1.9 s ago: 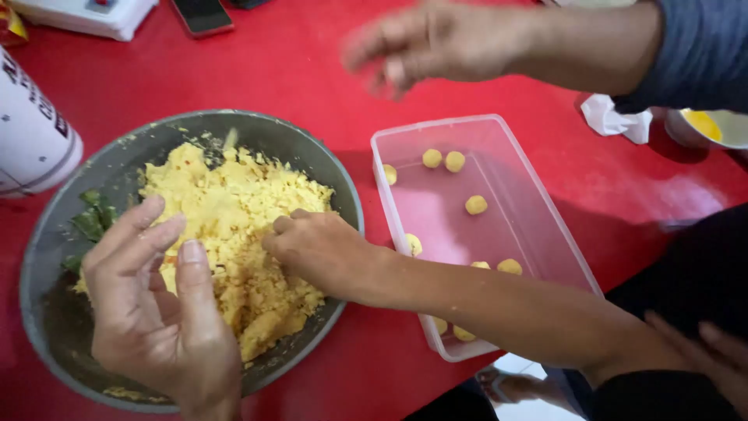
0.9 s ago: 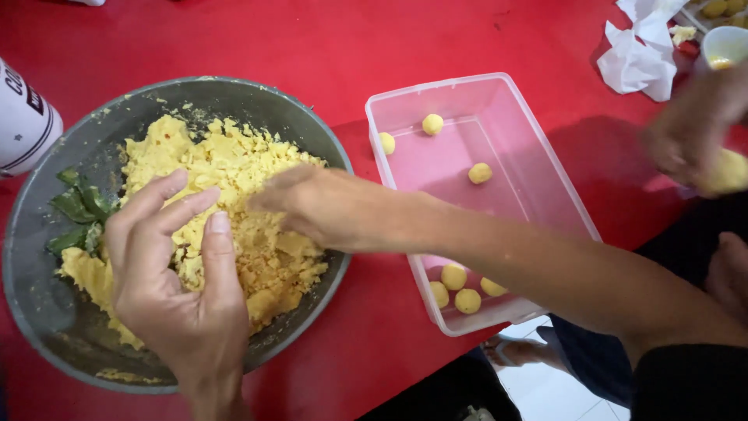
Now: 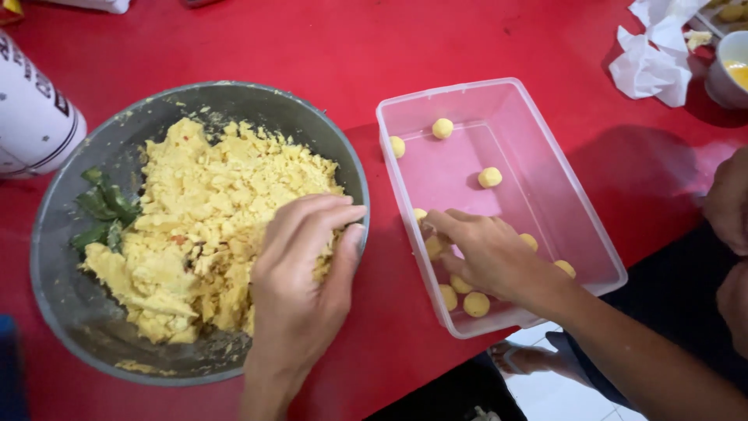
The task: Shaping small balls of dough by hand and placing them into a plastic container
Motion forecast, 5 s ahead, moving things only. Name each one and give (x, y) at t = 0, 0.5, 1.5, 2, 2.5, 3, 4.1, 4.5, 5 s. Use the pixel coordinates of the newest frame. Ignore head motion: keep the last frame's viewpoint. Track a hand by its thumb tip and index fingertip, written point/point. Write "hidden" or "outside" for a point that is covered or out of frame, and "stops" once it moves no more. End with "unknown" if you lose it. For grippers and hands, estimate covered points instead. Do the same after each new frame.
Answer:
small yellow dough ball: (434, 246) (393, 219) (302, 222) (285, 212) (283, 217) (269, 205) hidden hidden (274, 208)
left hand: (354, 226)/(363, 211) (384, 255)/(380, 205) (307, 240)/(296, 200) (283, 235)/(265, 194) (285, 233)/(273, 190) (264, 226)/(244, 188) (233, 226)/(234, 202) (212, 223)/(215, 203) (290, 229)/(253, 187)
right hand: (448, 252)/(433, 231) (395, 235)/(400, 207) (313, 203)/(308, 198) (293, 177)/(283, 179) (302, 209)/(299, 202) (294, 221)/(298, 202) (255, 153)/(320, 219) (261, 139)/(317, 214) (281, 125)/(230, 194)

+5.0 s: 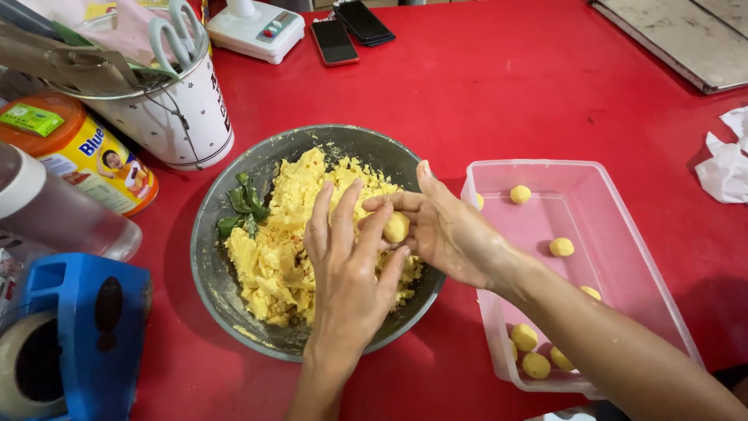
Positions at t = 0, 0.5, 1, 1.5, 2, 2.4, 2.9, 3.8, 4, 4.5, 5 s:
small yellow dough ball: (396, 227) (419, 245) (524, 187) (562, 193) (518, 194) (535, 190) (519, 183) (514, 202) (511, 198) (515, 186) (459, 200)
clear rectangular plastic container: (573, 272) (573, 272) (573, 272) (544, 235) (526, 216) stops
left hand: (406, 246)/(390, 207) (454, 286)/(397, 190) (556, 396)/(538, 332) (504, 323)/(522, 311) (509, 327)/(510, 284) (511, 330)/(515, 284) (507, 326)/(517, 284) (502, 323)/(513, 289) (500, 322)/(516, 287) (499, 320)/(516, 287) (484, 316)/(515, 289)
right hand: (422, 165)/(364, 210) (392, 199)/(407, 242) (504, 135)/(509, 189) (541, 157)/(542, 197) (520, 136)/(482, 174) (526, 139)/(529, 203) (513, 149)/(485, 169) (489, 194)/(475, 197) (490, 184)/(475, 198) (489, 161)/(498, 196) (432, 227)/(425, 214)

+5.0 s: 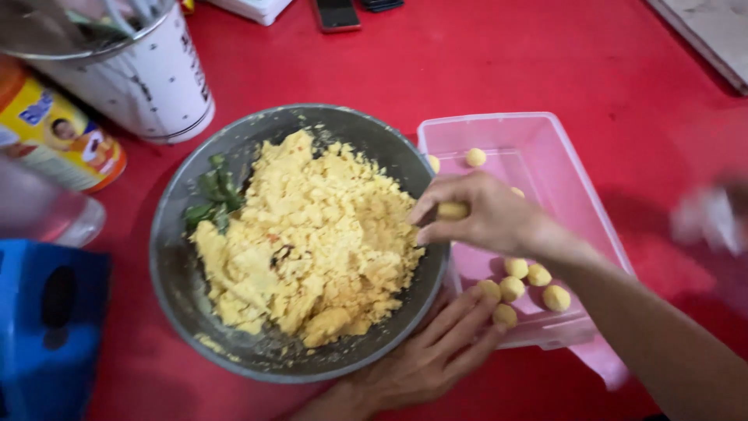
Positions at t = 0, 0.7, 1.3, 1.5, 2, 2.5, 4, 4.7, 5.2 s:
small yellow dough ball: (452, 210) (397, 225) (401, 210) (401, 206) (402, 196) (402, 185) (397, 206) (388, 206) (384, 200)
left hand: (467, 347)/(505, 321) (466, 356)/(494, 336) stops
right hand: (418, 239)/(412, 223) (370, 243)/(374, 238) (373, 227)/(369, 228) (378, 199)/(379, 202) (396, 145)/(421, 193) (384, 148)/(363, 175) (372, 153)/(392, 219) (364, 184)/(350, 184) (380, 148)/(345, 178)

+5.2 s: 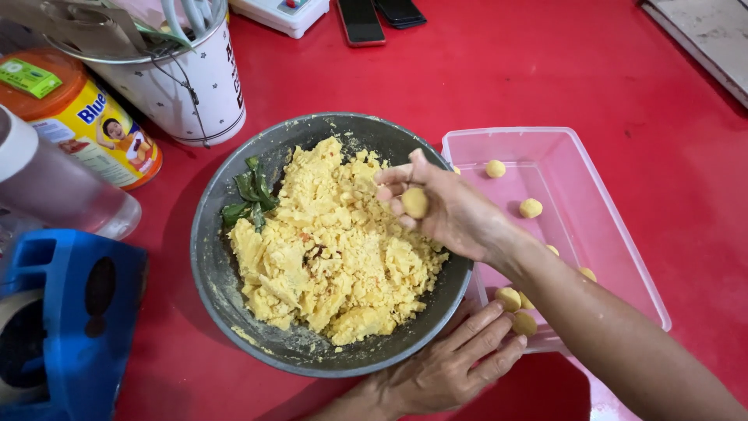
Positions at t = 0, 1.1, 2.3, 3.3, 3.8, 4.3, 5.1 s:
small yellow dough ball: (415, 202) (432, 204) (416, 206) (417, 220) (420, 213) (423, 203) (495, 200)
right hand: (414, 153)/(377, 181) (412, 159)/(385, 189) (408, 165)/(369, 196) (395, 185)/(380, 219) (397, 186)/(386, 215) (411, 162)/(413, 208) (489, 211)/(476, 198)

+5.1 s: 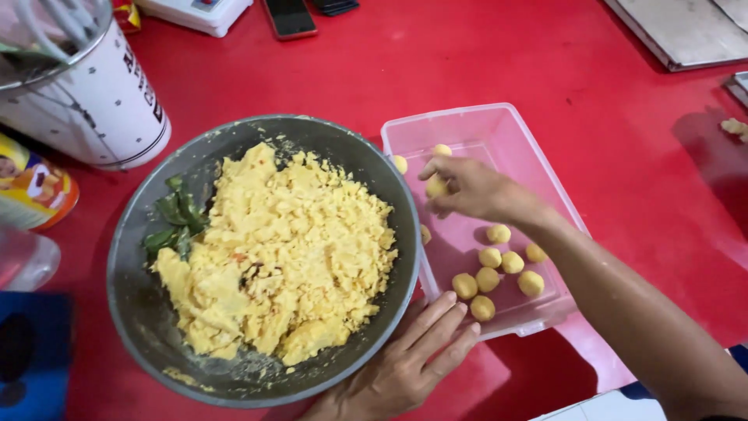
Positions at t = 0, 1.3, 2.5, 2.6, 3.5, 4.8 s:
small yellow dough ball: (437, 187) (419, 212) (419, 212) (419, 212) hidden hidden
small lump of yellow dough: hidden hidden hidden hidden (343, 218) (320, 214)
right hand: (435, 199)/(421, 187) (461, 197)/(467, 185) (348, 309)/(313, 252) (344, 291)/(322, 262) (334, 229)/(319, 221) (312, 234)/(292, 217)

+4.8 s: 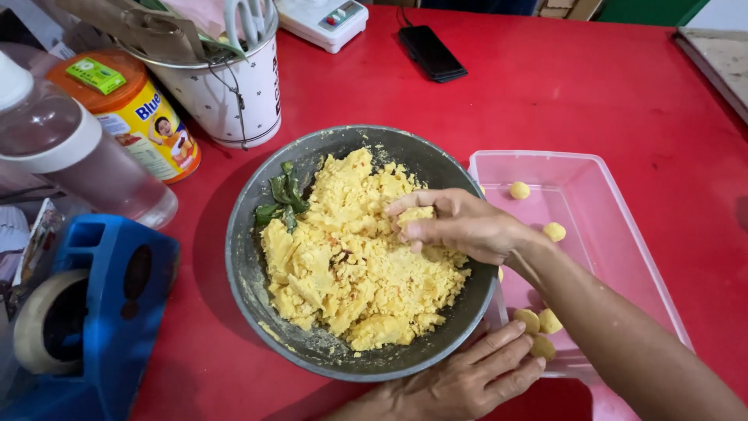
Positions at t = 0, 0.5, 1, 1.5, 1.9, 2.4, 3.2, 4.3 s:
small lump of yellow dough: (415, 219) (428, 215) (435, 217) (421, 222) (424, 217) (432, 218) (442, 212) hidden
left hand: (517, 382)/(542, 362) (515, 375)/(541, 360) (499, 289)/(502, 266) (416, 238)/(410, 218) (404, 236)/(400, 223) (404, 241)/(404, 231) (401, 204)/(396, 189) (401, 189)/(405, 186)
right hand: (407, 235)/(386, 217) (412, 219)/(403, 219) (437, 214)/(422, 186) (424, 212)/(411, 202) (414, 227)/(407, 203) (414, 230)/(416, 210) (428, 219)/(415, 210) (422, 256)/(411, 253)

